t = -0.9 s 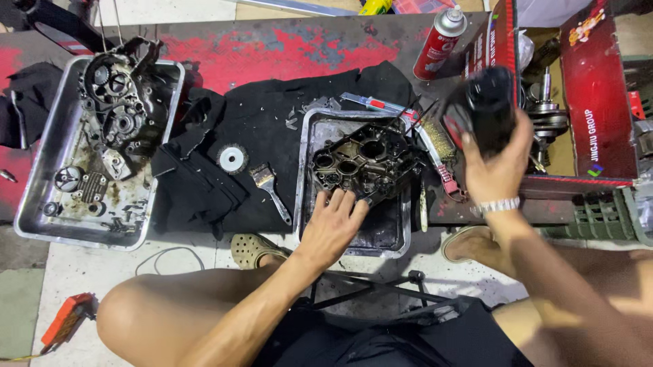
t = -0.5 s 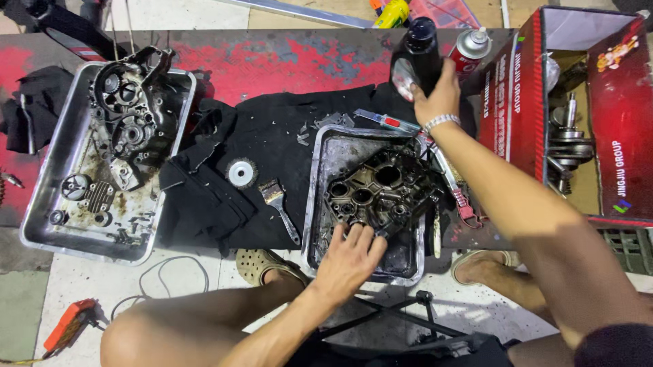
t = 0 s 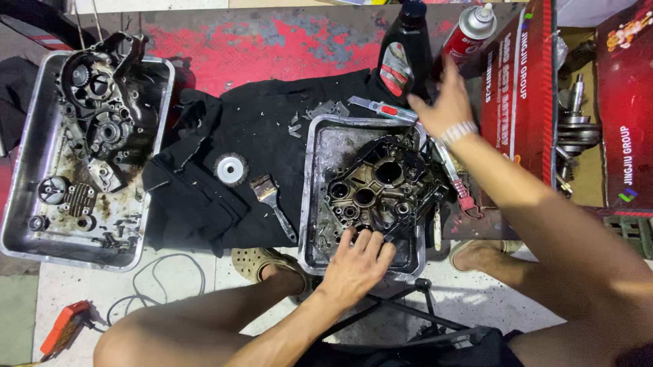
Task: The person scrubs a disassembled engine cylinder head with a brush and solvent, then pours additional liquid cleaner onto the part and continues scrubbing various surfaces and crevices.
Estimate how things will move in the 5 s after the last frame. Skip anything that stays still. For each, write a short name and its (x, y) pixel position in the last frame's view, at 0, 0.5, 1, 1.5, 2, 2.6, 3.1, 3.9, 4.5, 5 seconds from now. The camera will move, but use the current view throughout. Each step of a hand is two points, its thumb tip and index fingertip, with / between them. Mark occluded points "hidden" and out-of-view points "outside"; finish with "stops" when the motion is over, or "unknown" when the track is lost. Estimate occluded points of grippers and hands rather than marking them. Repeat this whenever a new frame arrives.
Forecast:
oily engine crankcase half with long studs: (383, 188) (386, 190) (385, 190) (379, 169) (369, 180) (369, 184) stops
left hand: (374, 258)/(383, 242) (382, 262)/(389, 250) (382, 262)/(388, 251) (349, 206)/(327, 192) (325, 211)/(313, 204) (328, 219)/(317, 212) (328, 220)/(316, 211) (330, 222)/(318, 210) (328, 220)/(316, 209) (318, 218)/(317, 210)
right hand: (412, 100)/(451, 53) (424, 205)/(445, 194) (419, 205)/(426, 199) (418, 204)/(419, 200) (400, 226)/(397, 223) (396, 231)/(393, 231) (388, 232)/(398, 226) (391, 235)/(391, 229) stops

